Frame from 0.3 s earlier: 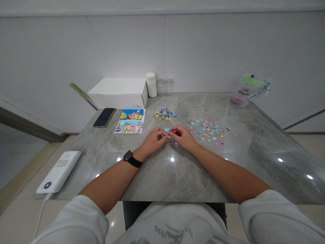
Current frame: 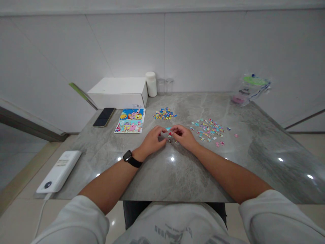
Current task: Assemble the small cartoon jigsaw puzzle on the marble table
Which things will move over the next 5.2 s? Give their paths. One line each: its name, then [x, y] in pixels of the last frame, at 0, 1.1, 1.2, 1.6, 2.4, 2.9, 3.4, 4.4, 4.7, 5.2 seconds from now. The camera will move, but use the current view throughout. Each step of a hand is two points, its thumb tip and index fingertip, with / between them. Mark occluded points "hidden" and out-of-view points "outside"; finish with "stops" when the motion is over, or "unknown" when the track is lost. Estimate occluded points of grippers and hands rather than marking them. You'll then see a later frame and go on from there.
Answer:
magenta puzzle piece: [170, 134] [167, 141] stops
dark blue and pink puzzle piece: [229, 128] [229, 128] [229, 128] [229, 128] [229, 128] [229, 128] [213, 128] [172, 127] [167, 135] [168, 133]
right hand: [170, 133]/[170, 131] [170, 143]/[169, 142] [171, 143]/[169, 142] [174, 141]/[172, 139] [188, 119]/[185, 118] [233, 125]/[232, 123] unknown

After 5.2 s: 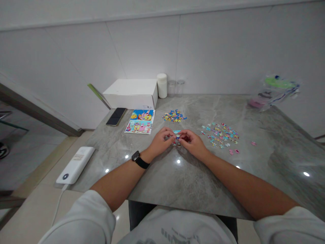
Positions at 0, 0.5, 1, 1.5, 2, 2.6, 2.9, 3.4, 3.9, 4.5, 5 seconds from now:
dark blue and pink puzzle piece: [178, 136] [179, 137] [178, 139] [179, 140] [179, 140] [179, 140] [174, 140] [170, 143] stops
left hand: [176, 137]/[175, 140] [175, 139]/[177, 138] [176, 138]/[175, 141] [177, 140]/[176, 143] [177, 140]/[176, 142] [177, 144]/[178, 138] [173, 143]/[174, 139] [168, 145]/[169, 142] stops
right hand: [178, 140]/[177, 135] [180, 137]/[181, 134] [178, 139]/[179, 135] [179, 138]/[179, 135] [179, 138]/[179, 135] [179, 139]/[178, 135] [181, 138]/[179, 135] [182, 139]/[179, 138] [176, 144]/[175, 142] stops

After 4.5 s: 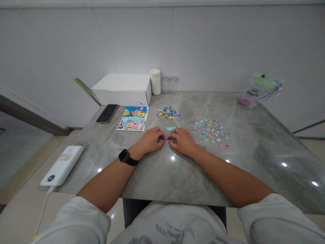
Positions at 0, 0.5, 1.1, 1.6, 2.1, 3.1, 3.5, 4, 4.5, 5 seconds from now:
right hand: [169, 142]/[168, 140] [170, 141]/[168, 139] [169, 142]/[167, 139] [169, 142]/[167, 141] [175, 140]/[170, 138] [174, 142]/[174, 140] [178, 133]/[176, 131] [222, 110]/[221, 110] unknown

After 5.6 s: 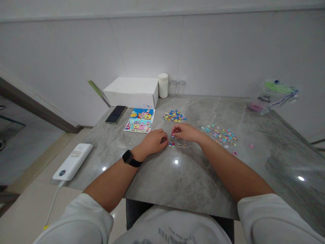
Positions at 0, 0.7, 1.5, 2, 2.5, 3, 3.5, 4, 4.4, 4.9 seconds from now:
pink patterned puzzle piece: [173, 134] [170, 141] hidden hidden hidden hidden hidden hidden hidden hidden
left hand: [168, 142]/[167, 141] [169, 147]/[168, 144] [171, 146]/[174, 143] [169, 144]/[171, 144] stops
right hand: [174, 136]/[173, 135] [173, 141]/[171, 140] [178, 130]/[176, 129] [174, 132]/[173, 130] [175, 129]/[173, 129] [174, 131]/[172, 129] [175, 129]/[172, 126] [184, 131]/[181, 129] [188, 146]/[186, 144] [184, 147]/[181, 145]

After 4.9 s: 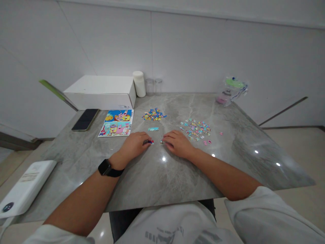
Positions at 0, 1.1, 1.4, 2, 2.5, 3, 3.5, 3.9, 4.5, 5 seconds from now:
left hand: [150, 144]/[152, 142] [148, 141]/[150, 140] [144, 137]/[147, 136] [147, 139]/[148, 140] [147, 138]/[150, 136] [153, 141]/[158, 138] [153, 140]/[158, 139] [150, 137]/[153, 134] stops
right hand: [166, 144]/[163, 142] [166, 145]/[162, 145] [166, 146]/[162, 146] [166, 146]/[162, 145] [166, 144]/[161, 143] [167, 139]/[162, 137] [198, 102]/[195, 101] [188, 115]/[187, 115] [189, 121]/[186, 121] [189, 123]/[187, 121]

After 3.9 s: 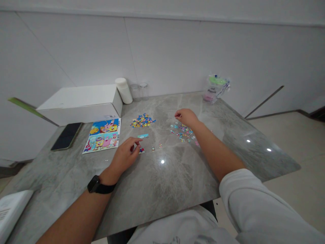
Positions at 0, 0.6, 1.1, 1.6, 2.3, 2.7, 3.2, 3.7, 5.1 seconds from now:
pale turquoise and pink puzzle piece: hidden hidden hidden [178, 123] [175, 119] [152, 135] [144, 143] stops
right hand: [177, 117]/[176, 117] [179, 123]/[177, 123] [179, 124]/[178, 123] [180, 124]/[179, 123] [176, 122]/[174, 121] [150, 136]/[152, 135] [141, 146]/[147, 145] [142, 144]/[147, 145] [148, 141]/[146, 140]

